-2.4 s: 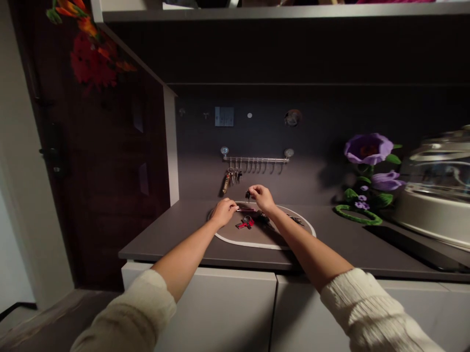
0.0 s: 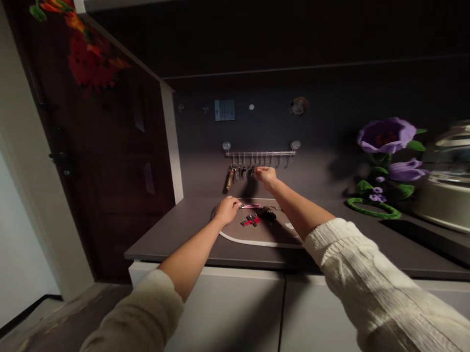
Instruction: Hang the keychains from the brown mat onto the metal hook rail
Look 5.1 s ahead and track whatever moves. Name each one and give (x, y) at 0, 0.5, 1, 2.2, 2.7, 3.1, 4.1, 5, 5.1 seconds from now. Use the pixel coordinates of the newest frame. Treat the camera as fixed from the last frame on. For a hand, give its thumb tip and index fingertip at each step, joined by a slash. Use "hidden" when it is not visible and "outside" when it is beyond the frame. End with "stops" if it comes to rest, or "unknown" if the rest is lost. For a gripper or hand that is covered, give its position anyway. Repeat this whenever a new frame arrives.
red keychain with keys: (251, 221) (251, 221) (251, 221) (246, 211) (245, 207) (247, 208) (252, 209) (261, 199) (263, 198)
left hand: (240, 203)/(241, 207) (240, 203)/(242, 205) (252, 213)/(250, 217) (243, 200)/(243, 201) (240, 197)/(241, 198) (242, 197)/(241, 198) (248, 199)/(246, 199) (257, 207)/(253, 204) (257, 205)/(253, 204)
right hand: (255, 168)/(255, 169) (255, 188)/(254, 186) (260, 206)/(255, 205) (254, 205)/(252, 205) (249, 209)/(248, 208) (250, 208)/(248, 208) (257, 197)/(254, 197) (262, 195)/(259, 187) (263, 193)/(261, 187)

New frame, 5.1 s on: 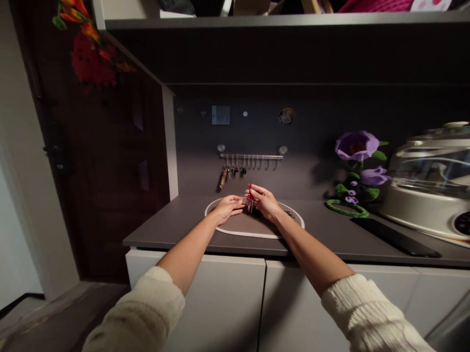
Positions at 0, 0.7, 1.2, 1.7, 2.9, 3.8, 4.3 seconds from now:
red keychain with keys: (250, 195) (253, 178) (251, 170) (249, 169) (247, 173) stops
left hand: (245, 201)/(242, 201) (238, 196)/(236, 202) (238, 196)/(237, 203) (238, 196)/(237, 203) (224, 194)/(225, 196) (227, 206)/(230, 208) (227, 206)/(228, 208)
right hand: (251, 191)/(250, 186) (250, 174)/(251, 175) (251, 164)/(249, 166) (250, 164)/(249, 165) (248, 180)/(248, 171) (241, 204)/(237, 204) (241, 205)/(238, 204)

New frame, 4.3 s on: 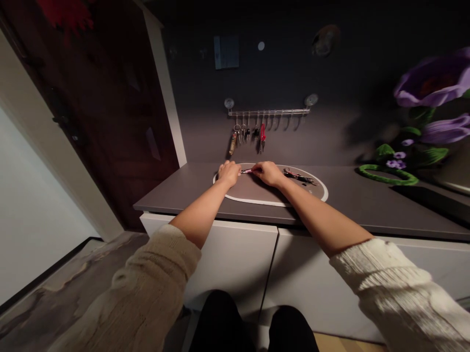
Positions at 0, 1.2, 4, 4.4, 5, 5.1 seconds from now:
pink loop strap keychain: (247, 171) (245, 171) hidden hidden (271, 143) (271, 142)
left hand: (239, 173)/(240, 176) (242, 164)/(244, 168) (257, 152)/(258, 155) (256, 152)/(257, 155) (255, 160)/(256, 161) (255, 161)/(256, 163)

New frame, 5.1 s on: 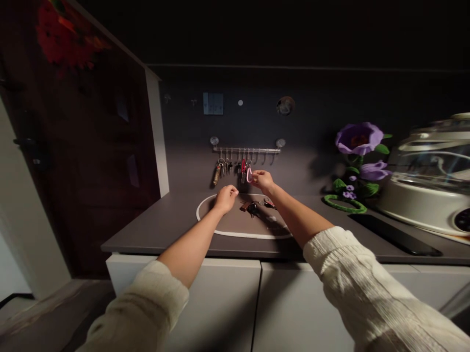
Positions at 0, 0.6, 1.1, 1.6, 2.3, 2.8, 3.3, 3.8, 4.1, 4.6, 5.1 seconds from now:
black keys with brown leather strap: (251, 209) (251, 209) (251, 209) (251, 209) (251, 208) (251, 207) (249, 205) (244, 202) stops
left hand: (236, 192)/(237, 193) (240, 200)/(242, 201) (245, 200)/(247, 202) (250, 204)/(252, 204) (247, 201)/(248, 205) (242, 197)/(246, 200) (241, 194)/(244, 196) (237, 190)/(241, 193) (236, 189)/(240, 190) stops
right hand: (252, 175)/(252, 174) (256, 182)/(257, 179) (262, 185)/(263, 184) (258, 193)/(257, 199) (258, 196)/(257, 200) (258, 196)/(257, 198) (259, 196)/(257, 198) (264, 192)/(261, 194) (265, 194)/(263, 194) (267, 204)/(263, 203) (263, 199)/(261, 199)

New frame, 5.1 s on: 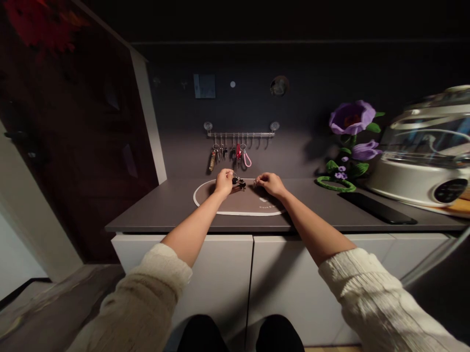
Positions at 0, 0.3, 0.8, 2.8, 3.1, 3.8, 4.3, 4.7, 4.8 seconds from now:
small metal key on a ring: (254, 184) (255, 181) (256, 171) (251, 150) stops
black keys with brown leather strap: (239, 184) (240, 184) (239, 176) (240, 177) (239, 177) (238, 175) (241, 173) stops
left hand: (230, 173)/(234, 172) (233, 172)/(237, 171) (239, 162)/(243, 159) (240, 161)/(239, 160) (240, 160)/(238, 158) (241, 157)/(238, 157) (241, 157)/(239, 155) (243, 158)/(241, 156) (244, 159)/(242, 157)
right hand: (258, 181)/(256, 182) (254, 176)/(256, 177) (255, 168)/(255, 166) (252, 146)/(254, 145) (250, 152)/(252, 150) (243, 169)/(243, 170) (249, 164)/(251, 165) (251, 159)/(253, 161) (252, 158)/(254, 161)

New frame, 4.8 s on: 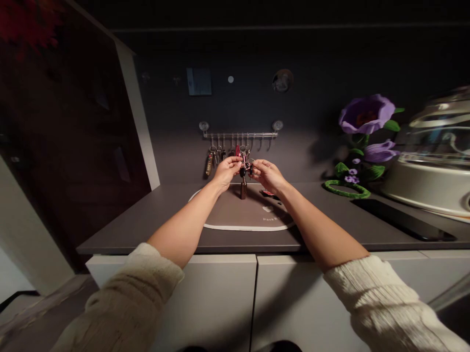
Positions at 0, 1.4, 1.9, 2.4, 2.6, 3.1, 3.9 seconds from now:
black keys with brown leather strap: (245, 177) (257, 160) (255, 158) (255, 160) stops
left hand: (244, 163)/(242, 160) (247, 175)/(249, 179) (248, 176)/(249, 179) (247, 175)/(247, 179) (247, 176)/(248, 180) (248, 177)/(249, 181) (256, 185)/(256, 188)
right hand: (253, 161)/(256, 165) (260, 144)/(260, 146) (258, 142)/(259, 143) (258, 147)/(259, 146) (257, 149)/(258, 149) (257, 151)/(259, 151) (273, 183)/(275, 184)

